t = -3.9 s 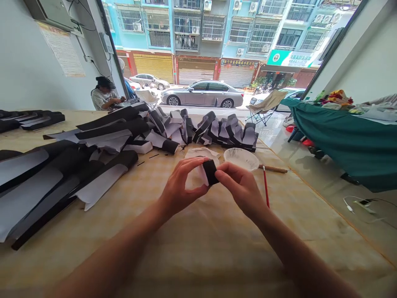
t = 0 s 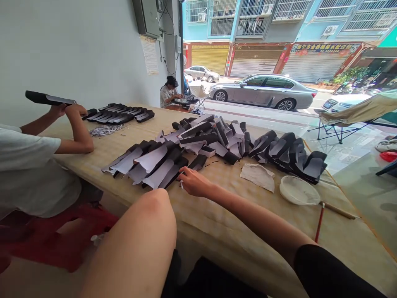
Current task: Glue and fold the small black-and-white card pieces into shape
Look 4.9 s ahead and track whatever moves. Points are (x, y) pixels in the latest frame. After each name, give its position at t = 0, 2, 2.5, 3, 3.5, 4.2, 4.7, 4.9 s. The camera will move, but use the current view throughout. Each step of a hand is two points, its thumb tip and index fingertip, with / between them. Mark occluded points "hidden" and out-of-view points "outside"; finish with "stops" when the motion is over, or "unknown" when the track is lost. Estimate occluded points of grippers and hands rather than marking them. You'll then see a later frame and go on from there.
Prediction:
black-and-white card piece: (172, 175) (288, 160) (312, 177) (327, 192) (320, 196) (304, 188) (290, 192) (293, 195)
right hand: (183, 183)/(178, 180) (283, 160)/(274, 157) (305, 173)/(288, 171) (329, 191)/(301, 181) (311, 193)/(294, 188) (286, 181)/(284, 177) (284, 186)/(281, 182) (281, 188)/(279, 183)

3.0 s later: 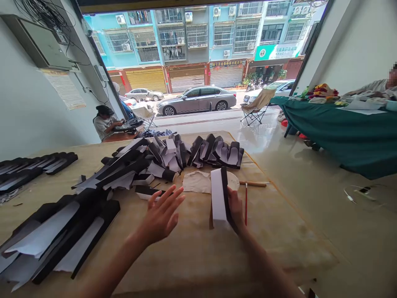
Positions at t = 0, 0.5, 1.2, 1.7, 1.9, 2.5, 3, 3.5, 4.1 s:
black-and-white card piece: (220, 199) (216, 206) (208, 196) (208, 200) (207, 202) (203, 207) (201, 205) (202, 204) (203, 200)
left hand: (177, 209)/(180, 196) (144, 224)/(144, 227) (207, 214)/(208, 208) (184, 200)/(182, 191) (203, 220)/(209, 211) (204, 221)/(205, 215) (198, 218)/(202, 208) (200, 213)/(206, 205) (202, 212)/(202, 209)
right hand: (233, 189)/(219, 186) (224, 197)/(215, 196) (209, 191)/(208, 186) (210, 195)/(209, 191) (210, 198)/(209, 193) (210, 196)/(205, 195) (202, 212)/(209, 209) (203, 210)/(210, 209) (205, 208)/(206, 201)

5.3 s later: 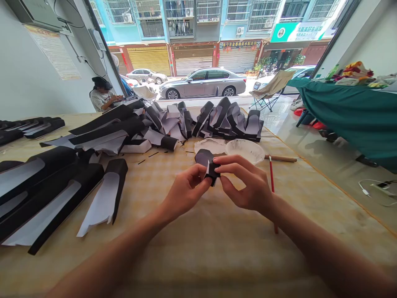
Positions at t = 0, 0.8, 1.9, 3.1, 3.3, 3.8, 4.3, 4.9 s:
black-and-white card piece: (207, 165) (206, 163) (207, 166) (205, 171) (207, 172) (207, 173) (206, 171) (206, 167)
left hand: (213, 178)/(212, 179) (217, 181)/(213, 182) (217, 184)/(212, 194) (208, 184)/(214, 158) (208, 186)/(215, 157) (209, 187)/(211, 155) (208, 185)/(213, 158) (208, 183)/(205, 178)
right hand: (222, 178)/(216, 175) (215, 172)/(218, 172) (220, 167)/(219, 177) (215, 171)/(214, 162) (215, 170)/(211, 165) (215, 169)/(215, 171) (215, 166)/(211, 166) (273, 143)/(276, 146)

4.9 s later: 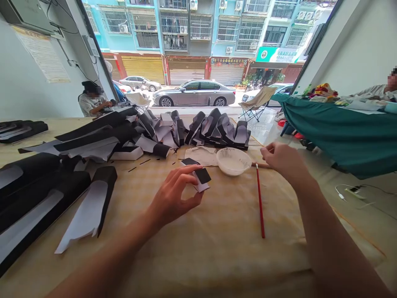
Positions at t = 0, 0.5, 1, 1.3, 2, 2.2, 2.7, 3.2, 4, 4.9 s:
red-handled glue brush: (260, 200) (266, 176) (324, 106) (278, 122) (265, 129) (269, 127) (311, 134) hidden hidden (254, 183)
left hand: (200, 190)/(197, 186) (198, 188)/(200, 169) (197, 189)/(201, 177) (199, 193)/(202, 186) (197, 191)/(203, 171) (196, 187)/(198, 166) (198, 188)/(197, 165) (202, 193)/(202, 169) stops
right hand: (260, 152)/(262, 155) (266, 154)/(265, 156) (262, 135)/(263, 135) (245, 145)/(244, 149) (243, 149)/(242, 152) (245, 147)/(244, 150) (261, 139)/(258, 140) (244, 180)/(237, 178) (250, 175)/(244, 174) (247, 174)/(242, 175)

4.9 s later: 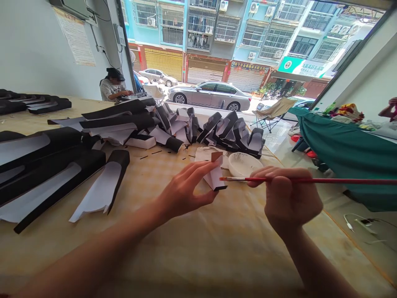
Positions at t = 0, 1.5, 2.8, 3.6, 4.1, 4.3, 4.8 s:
black-and-white card piece: (215, 173) (215, 173) (219, 176) (222, 179) stops
red-handled glue brush: (310, 180) (312, 190) (283, 163) (278, 178) stops
left hand: (214, 189)/(220, 165) (213, 189)/(219, 164) (215, 190)/(218, 170) (218, 196)/(225, 181) (217, 196)/(225, 182) (218, 198)/(226, 182) (216, 196)/(223, 168)
right hand: (271, 177)/(266, 177) (269, 183)/(262, 183) (274, 167)/(281, 175) (225, 180)/(222, 185) (222, 181)/(230, 192) (222, 182)/(228, 192) (220, 183)/(224, 194)

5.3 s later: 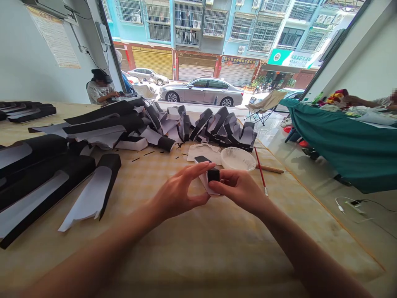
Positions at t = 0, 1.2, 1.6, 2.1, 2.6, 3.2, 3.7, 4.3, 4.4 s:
red-handled glue brush: (261, 171) (261, 171) (261, 171) (278, 160) (300, 131) (301, 132) hidden hidden hidden
left hand: (206, 193)/(210, 164) (207, 194)/(210, 164) (204, 185)/(205, 161) stops
right hand: (209, 184)/(214, 191) (217, 169)/(213, 186) (262, 157)/(266, 162) (265, 159)/(271, 166) (256, 146)/(254, 148) (257, 145)/(255, 147) (299, 142)/(288, 149) (264, 176)/(255, 178) (266, 175)/(258, 177)

